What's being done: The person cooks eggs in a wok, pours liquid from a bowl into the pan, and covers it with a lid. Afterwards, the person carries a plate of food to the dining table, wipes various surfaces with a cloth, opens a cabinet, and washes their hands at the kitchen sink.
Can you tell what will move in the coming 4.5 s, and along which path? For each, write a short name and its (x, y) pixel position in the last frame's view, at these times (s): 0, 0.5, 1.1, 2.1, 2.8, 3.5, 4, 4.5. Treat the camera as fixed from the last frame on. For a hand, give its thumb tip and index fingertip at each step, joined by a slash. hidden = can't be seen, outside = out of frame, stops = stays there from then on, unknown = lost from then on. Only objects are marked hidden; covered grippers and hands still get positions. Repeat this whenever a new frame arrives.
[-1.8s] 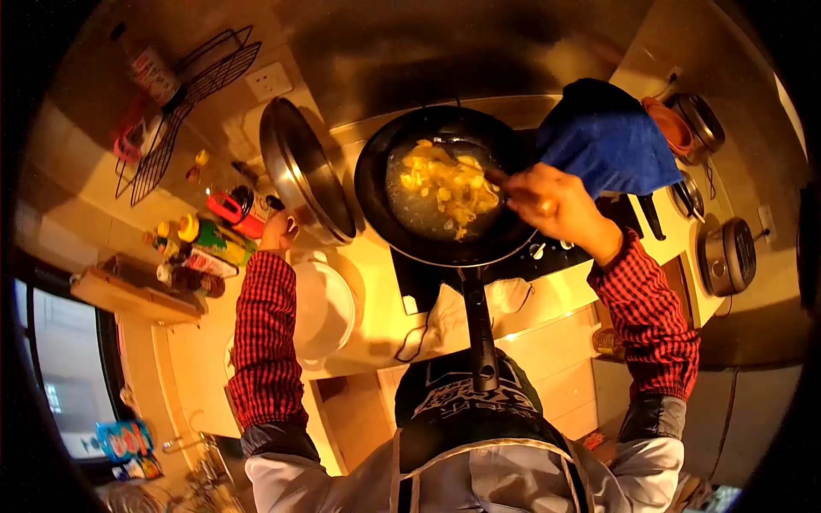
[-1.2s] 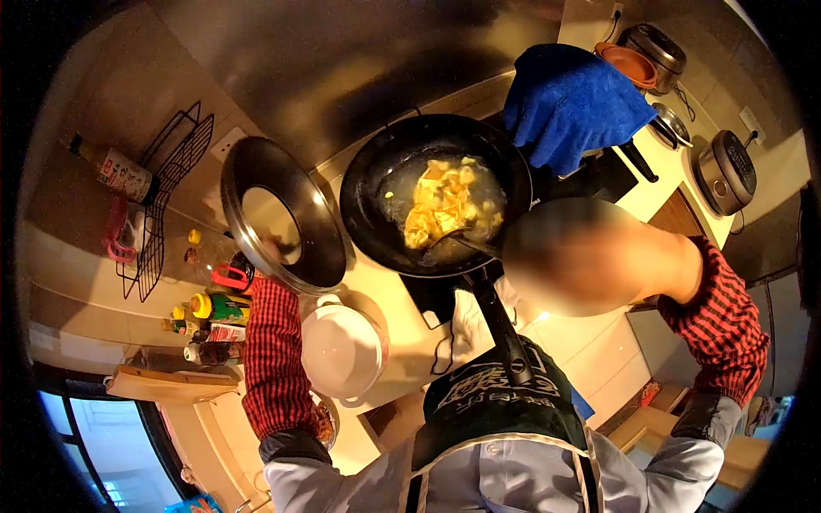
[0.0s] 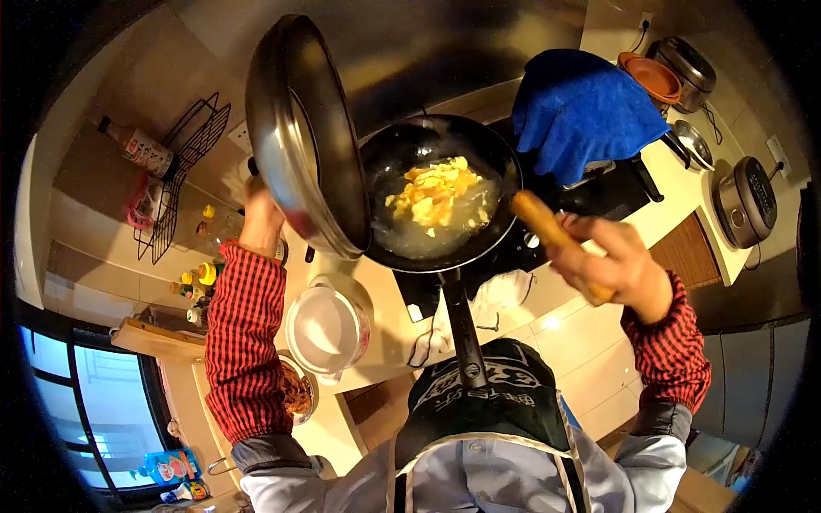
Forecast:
steel wok lid with glass center: (308, 139) (429, 159) (437, 190) (418, 200) (418, 200) hidden hidden hidden
metal spatula with wooden handle: (545, 227) (603, 200) (514, 309) (368, 326) (370, 318) (370, 318) hidden hidden
white plate of brown braised meat: (294, 390) (294, 390) (294, 390) (294, 390) (329, 463) outside outside outside
white cloth with dark trim: (481, 308) (481, 308) (481, 308) (481, 308) (464, 292) outside outside hidden
left hand: (270, 156)/(284, 152) (384, 133)/(375, 143) (418, 151)/(410, 162) (297, 430)/(302, 424) (358, 489)/(356, 481) outside outside outside
right hand: (563, 265)/(552, 251) (692, 217)/(683, 214) (597, 286)/(585, 284) (394, 337)/(397, 325) (457, 328)/(450, 313) outside outside outside

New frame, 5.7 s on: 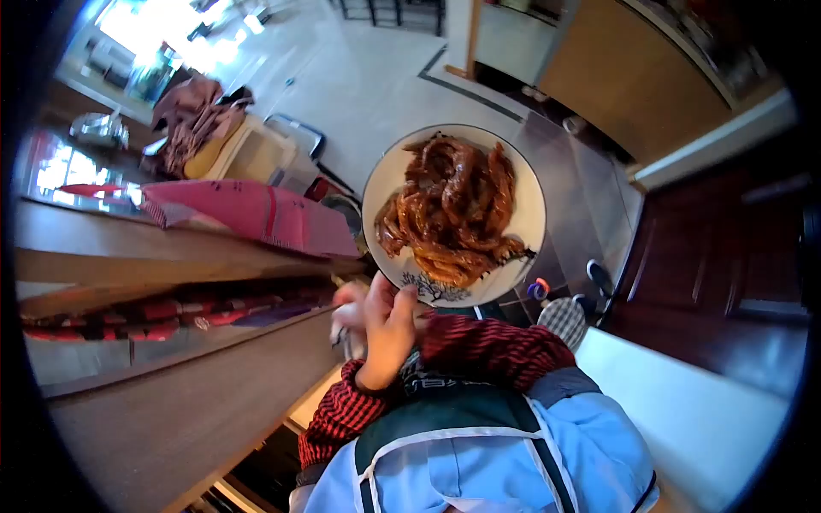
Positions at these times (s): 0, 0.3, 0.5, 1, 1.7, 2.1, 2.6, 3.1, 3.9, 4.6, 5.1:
white plate of brown braised meat: (453, 215) (395, 122) (374, 80) outside outside outside outside outside outside outside outside
white cloth with dark trim: (346, 327) (410, 226) (391, 155) (362, 31) outside outside outside outside outside outside outside
left hand: (408, 286)/(410, 269) (377, 190)/(375, 176) (358, 133)/(357, 124) (344, 20)/(348, 19) outside outside outside outside outside outside outside
right hand: (353, 306)/(338, 297) (411, 219)/(399, 212) (395, 143)/(388, 140) (395, 17)/(393, 21) outside outside outside outside outside outside outside

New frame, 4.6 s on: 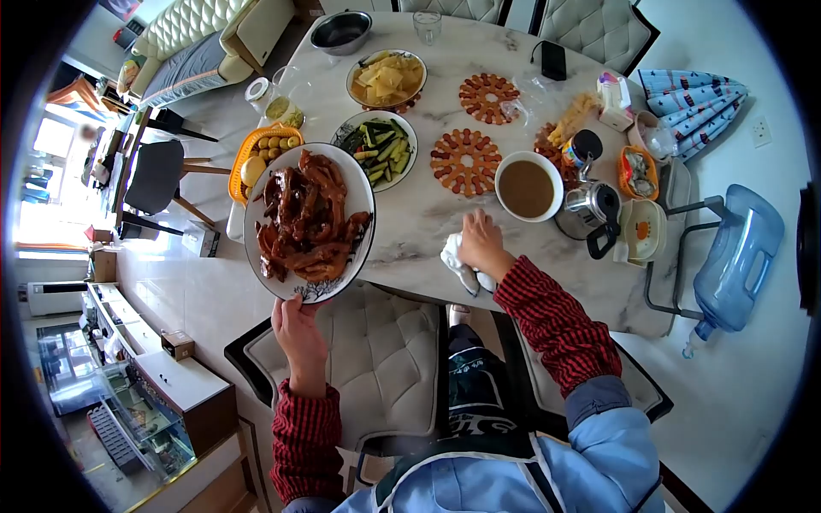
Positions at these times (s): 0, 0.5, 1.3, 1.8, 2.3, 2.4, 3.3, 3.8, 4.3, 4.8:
white plate of brown braised meat: (309, 223) (360, 208) (444, 166) (467, 130) (462, 138) (461, 142) (466, 149) stops
white cloth with dark trim: (464, 263) (473, 252) stops
steel kettle with black handle: (590, 213) (590, 213) (594, 212) (589, 226) (595, 228) (595, 228) (608, 221) (314, 250) (236, 238) (229, 221)
left hand: (294, 298)/(297, 286) (325, 272)/(328, 261) (414, 207)/(419, 202) (448, 163)/(450, 158) (446, 171)/(447, 165) (444, 176)/(446, 170) (397, 247)/(395, 242) (344, 295)/(353, 288) (265, 236)/(271, 240) (252, 227)/(255, 230)
right hand: (458, 248)/(464, 229) (440, 244)/(451, 219) (600, 246)/(611, 245) (602, 259)/(599, 264) (578, 281)/(589, 266) (587, 274)/(602, 259) (630, 271)/(632, 275) (351, 269)/(361, 266) (268, 265)/(272, 251) (290, 193)/(286, 191)

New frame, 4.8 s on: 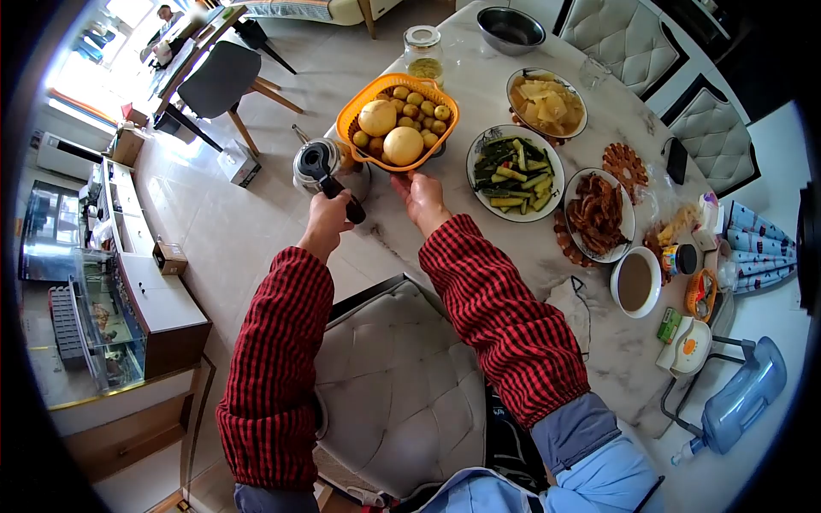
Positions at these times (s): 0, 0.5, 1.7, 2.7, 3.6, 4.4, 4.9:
clear plastic bag with fried dough stick: (670, 221) (670, 221) (670, 221) (673, 197) (673, 173) stops
round wooden trivet: (658, 249) (658, 249) (658, 249) (658, 249) (656, 251) (664, 223) (664, 223)
white bowl of brown broth: (636, 282) (636, 282) (636, 282) (636, 282) (636, 282) (645, 280) (658, 285)
left hand: (348, 189)/(346, 194) (353, 177)/(351, 183) (615, 297)/(608, 295) (577, 308)/(583, 299) stops
right hand: (409, 172)/(403, 166) (428, 214)/(431, 208) (688, 274)/(703, 261) (687, 194)/(683, 197) (664, 239)/(661, 230) (660, 262)/(655, 264) (668, 274)/(666, 277)

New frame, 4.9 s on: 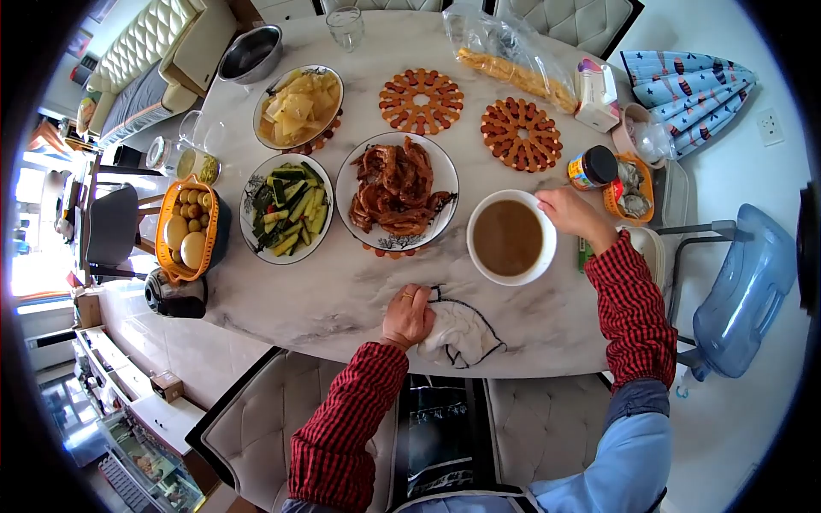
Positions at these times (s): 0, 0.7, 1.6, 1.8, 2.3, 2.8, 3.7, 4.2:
white plate of brown braised meat: (396, 190) (396, 189) (397, 198) (393, 190) (398, 105) (416, 95) stops
left hand: (426, 307)/(428, 291) (387, 245)/(392, 240) (391, 251)/(390, 242) (385, 245)/(380, 232) (390, 146)/(390, 141) (383, 137)/(392, 147) (261, 253)/(271, 241) (276, 247)/(284, 234)
right hand: (540, 203)/(542, 206) (432, 139)/(439, 145) (447, 158)/(451, 165) (448, 145)/(444, 150) (473, 124)/(470, 105) (440, 156)/(436, 144) (319, 126)/(322, 131) (331, 113)/(333, 112)

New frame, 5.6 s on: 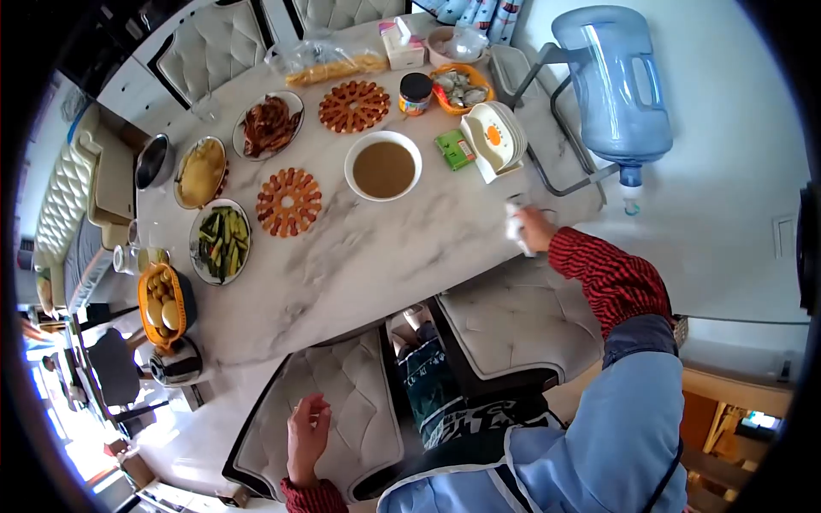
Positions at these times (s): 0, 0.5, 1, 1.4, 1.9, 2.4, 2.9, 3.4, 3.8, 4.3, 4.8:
white cloth with dark trim: (521, 224) (409, 268) (559, 374) (442, 488) outside (177, 442) (162, 340) (172, 286) (146, 221) (178, 184) (147, 175)
empty steel bowl: (154, 162) (154, 162) (154, 162) (154, 162) (154, 162) (154, 162) (154, 162) (154, 162) (154, 162) (140, 137) (145, 124)
left hand: (325, 411)/(322, 399) (350, 422)/(344, 405) (473, 451)/(477, 431) outside/(417, 510) outside (174, 458)/(170, 454) (108, 391)/(108, 384) (98, 280)/(103, 277) (127, 186)/(133, 187) (134, 135)/(138, 136) (141, 118)/(145, 119)
right hand: (521, 234)/(518, 218) (414, 291)/(404, 280) (598, 425)/(582, 387) outside outside (165, 454)/(170, 454) (146, 342)/(146, 328) (154, 272)/(157, 263) (129, 223)/(135, 214) (170, 171)/(178, 166) (146, 146)/(152, 143)

